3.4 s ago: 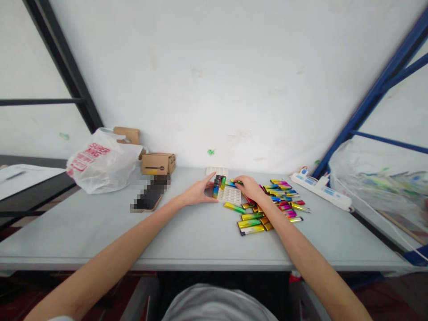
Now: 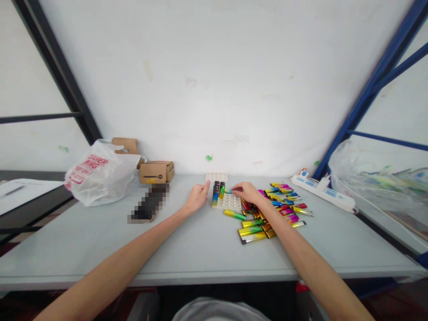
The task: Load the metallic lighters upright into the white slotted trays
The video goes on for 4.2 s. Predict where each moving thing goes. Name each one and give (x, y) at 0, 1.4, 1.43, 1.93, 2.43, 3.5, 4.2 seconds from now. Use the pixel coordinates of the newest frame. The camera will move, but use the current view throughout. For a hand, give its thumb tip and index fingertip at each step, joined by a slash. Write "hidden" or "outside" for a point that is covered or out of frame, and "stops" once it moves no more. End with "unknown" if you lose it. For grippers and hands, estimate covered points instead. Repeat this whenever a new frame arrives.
blue-gold metallic lighter: (229, 192) (237, 185) (237, 186) (236, 187) (227, 192) (221, 192) (221, 192)
right hand: (232, 192)/(231, 193) (230, 182)/(236, 194) (230, 183)/(236, 194) (229, 185)/(232, 193) (226, 189)/(232, 197) (235, 187)/(236, 189) (255, 181)/(253, 183)

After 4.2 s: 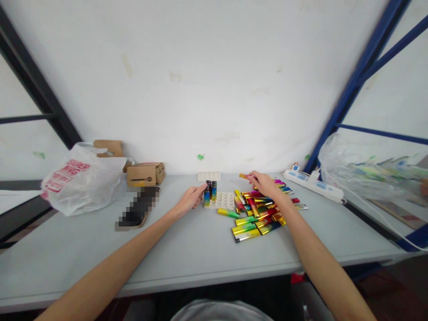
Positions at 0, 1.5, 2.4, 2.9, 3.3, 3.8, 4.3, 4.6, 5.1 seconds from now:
pink-gold metallic lighter: (247, 177) (221, 195) (213, 195) stops
green-gold metallic lighter: (227, 213) (227, 213) (227, 213) (227, 210) (229, 189) (229, 192) (231, 189) (233, 191) (224, 197)
right hand: (248, 178)/(246, 180) (219, 191)/(222, 198) (221, 208)/(227, 206) (228, 212)/(232, 210) (228, 190)/(224, 189) (227, 184)/(228, 189) (224, 186)/(233, 196) (226, 190)/(235, 198) (220, 192)/(227, 200)

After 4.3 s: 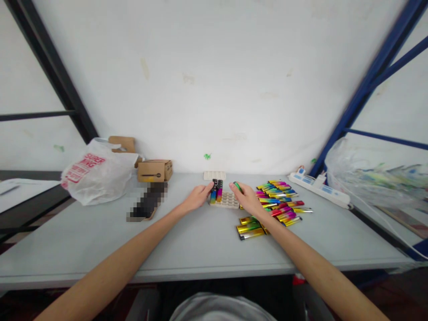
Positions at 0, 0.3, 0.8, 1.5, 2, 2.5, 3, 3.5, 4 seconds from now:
green-gold metallic lighter: (237, 187) (239, 190) (230, 195) (218, 194) stops
pink-gold metallic lighter: hidden hidden hidden hidden (258, 192) (251, 180) (250, 179) (242, 185) (244, 187)
right hand: (230, 185)/(238, 195) (232, 188)/(240, 197) (226, 190)/(232, 198) (215, 200)/(223, 200) (253, 191)/(252, 193) (251, 179)/(250, 181) (244, 177)/(245, 184) (235, 184)/(238, 190) (237, 186)/(241, 194)

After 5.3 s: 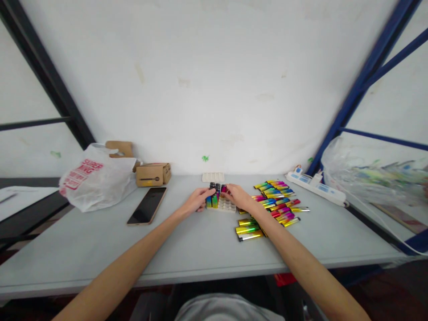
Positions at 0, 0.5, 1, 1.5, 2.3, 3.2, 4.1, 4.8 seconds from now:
green-gold metallic lighter: hidden hidden (251, 179) (242, 184) (247, 185) (228, 191) (222, 192) (222, 192)
right hand: (221, 195)/(223, 195) (254, 187)/(250, 181) (249, 182)/(247, 181) (239, 180)/(240, 186) (239, 181)/(246, 190) (226, 189)/(232, 197) (228, 188)/(233, 193) (248, 184)/(248, 185)

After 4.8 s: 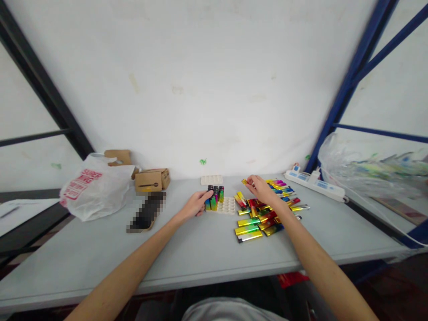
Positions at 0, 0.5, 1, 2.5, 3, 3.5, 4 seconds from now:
red-gold metallic lighter: (247, 182) (241, 185) (240, 185) (223, 199) (223, 199) stops
right hand: (247, 185)/(247, 185) (236, 181)/(241, 189) (235, 181)/(239, 192) (224, 196)/(223, 198) (220, 198)/(222, 199) (251, 177)/(249, 178) (259, 185)/(262, 184)

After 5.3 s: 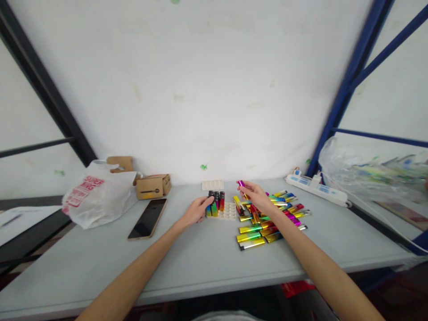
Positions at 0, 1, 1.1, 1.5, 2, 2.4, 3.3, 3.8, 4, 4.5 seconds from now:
magenta-gold metallic lighter: (242, 187) (240, 196) (239, 197) (237, 197) (225, 206) stops
gold metallic lighter: hidden hidden hidden hidden hidden hidden hidden (252, 194) (248, 188) (241, 197)
left hand: (215, 198)/(211, 207) (216, 198)/(213, 207) (216, 198)/(213, 207) (216, 197)/(214, 207) (216, 197)/(213, 207) (215, 197)/(213, 206) (213, 197)/(212, 206) (216, 218)/(207, 204) stops
right hand: (239, 189)/(237, 187) (237, 184)/(241, 201) (235, 187)/(241, 203) (236, 187)/(232, 200) (223, 202)/(228, 207) (222, 206)/(229, 208) (242, 193)/(243, 194) (256, 195)/(255, 194) (252, 188)/(250, 187) (242, 188)/(239, 186)

